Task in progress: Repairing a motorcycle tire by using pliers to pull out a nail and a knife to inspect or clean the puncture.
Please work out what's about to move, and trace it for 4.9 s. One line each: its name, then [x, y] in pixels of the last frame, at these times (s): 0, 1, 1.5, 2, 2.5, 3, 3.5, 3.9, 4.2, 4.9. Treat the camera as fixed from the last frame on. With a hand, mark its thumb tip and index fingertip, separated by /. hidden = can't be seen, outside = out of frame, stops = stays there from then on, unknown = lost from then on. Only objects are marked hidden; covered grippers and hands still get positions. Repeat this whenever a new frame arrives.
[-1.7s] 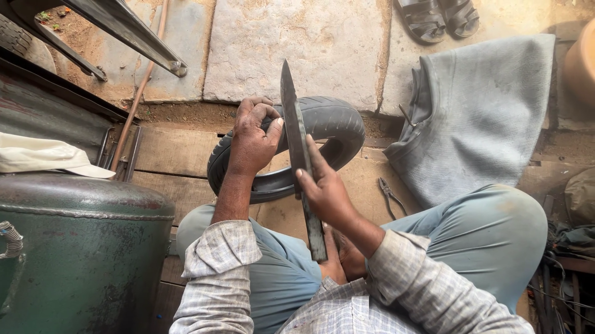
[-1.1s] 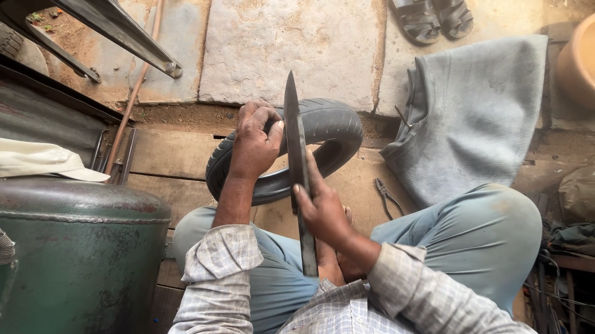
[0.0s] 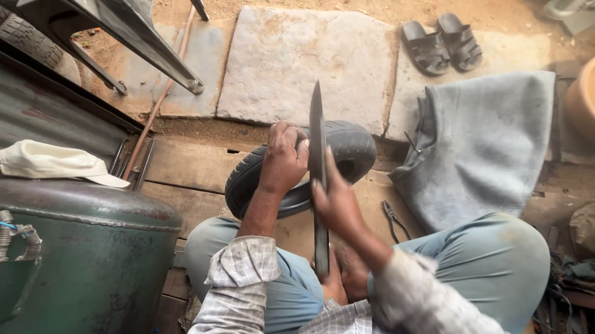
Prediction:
long knife with flat metal file: [319, 180] [317, 193] [333, 162] [327, 162] [322, 168] [323, 177] [323, 176] [322, 164] [323, 174] [325, 165]
left hand: [304, 143]/[302, 140] [303, 139]/[302, 140] [305, 141]/[302, 142] [306, 141]/[306, 139] [308, 137]/[307, 136] [312, 135]/[311, 134] [314, 136]/[311, 134] [313, 138]/[311, 135] [314, 139]/[314, 136] [315, 142]/[316, 139]
right hand: [317, 184]/[331, 148] [314, 195]/[330, 158] [331, 165]/[346, 134] [325, 169]/[340, 138] [320, 173]/[333, 144] [320, 183]/[334, 153] [321, 178]/[338, 148] [321, 169]/[338, 138] [320, 183]/[338, 149] [323, 171]/[337, 138]

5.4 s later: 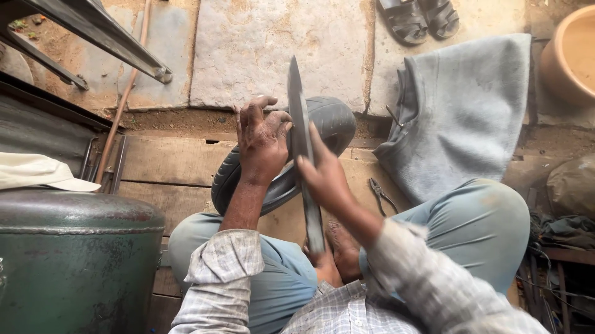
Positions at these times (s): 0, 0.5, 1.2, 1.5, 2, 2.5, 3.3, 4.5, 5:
small black motorcycle tire: [284, 156] [284, 156] [283, 157] [286, 161] [287, 166] [290, 163] [284, 151] [295, 165] [302, 170]
long knife with flat metal file: [304, 156] [307, 171] [354, 146] [347, 102] [351, 104] [349, 101] [335, 144] [330, 171] [332, 176]
left hand: [290, 125]/[288, 122] [290, 125]/[289, 123] [261, 111]/[263, 122] [269, 117]/[270, 130] [207, 136]/[195, 131] [302, 140]/[292, 118] [275, 92]/[269, 115] [278, 162]/[265, 138] [295, 161]/[280, 147]
right hand: [302, 159]/[312, 120] [305, 176]/[318, 136] [348, 153]/[365, 120] [339, 124]/[340, 106] [341, 132]/[340, 122] [340, 132]/[339, 120] [335, 152]/[327, 145] [335, 176]/[334, 140] [333, 183]/[334, 149]

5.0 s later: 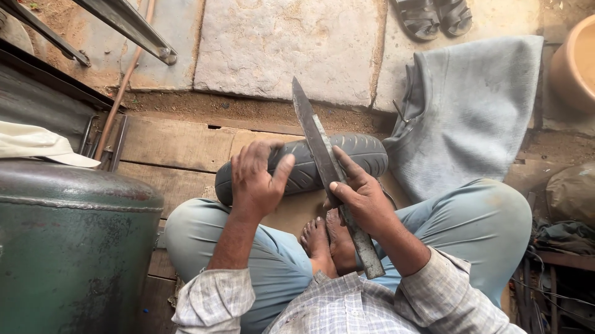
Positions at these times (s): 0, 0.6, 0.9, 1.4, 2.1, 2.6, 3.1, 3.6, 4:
long knife with flat metal file: [332, 178] [332, 174] [334, 174] [331, 163] [340, 192] [343, 196] [341, 192] [336, 171] [331, 178]
left hand: [294, 161]/[279, 144] [279, 139]/[276, 142] [279, 137]/[276, 143] [281, 139]/[278, 144] [274, 137]/[274, 144] [272, 136]/[273, 143] [273, 136]/[273, 141] [277, 136]/[276, 138] [310, 157]/[309, 152]
right hand: [332, 186]/[335, 149] [330, 180]/[337, 142] [332, 181]/[339, 143] [330, 170]/[339, 131] [338, 198]/[343, 158] [340, 199]/[344, 158] [337, 197]/[342, 156] [333, 179]/[336, 139] [329, 185]/[331, 144]

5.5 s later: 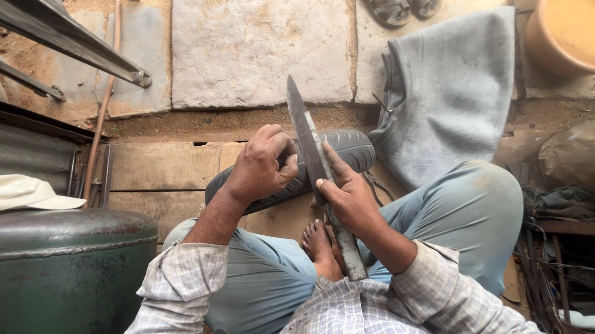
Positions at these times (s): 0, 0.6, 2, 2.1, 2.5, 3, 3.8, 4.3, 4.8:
long knife with flat metal file: [320, 177] [319, 192] [337, 182] [336, 187] [333, 178] [338, 188] [341, 174] [337, 174] [336, 178]
left hand: [290, 157]/[285, 155] [291, 162]/[287, 159] [278, 152]/[275, 149] [276, 151]/[274, 149] [273, 152]/[273, 150] [273, 151]/[272, 150] [269, 153]/[270, 151] stops
right hand: [318, 186]/[321, 147] [317, 198]/[317, 156] [330, 184]/[341, 146] [331, 187]/[342, 149] [328, 179]/[338, 140] [333, 184]/[342, 145] [340, 185]/[335, 141] [340, 187]/[334, 142] [338, 190]/[334, 143]

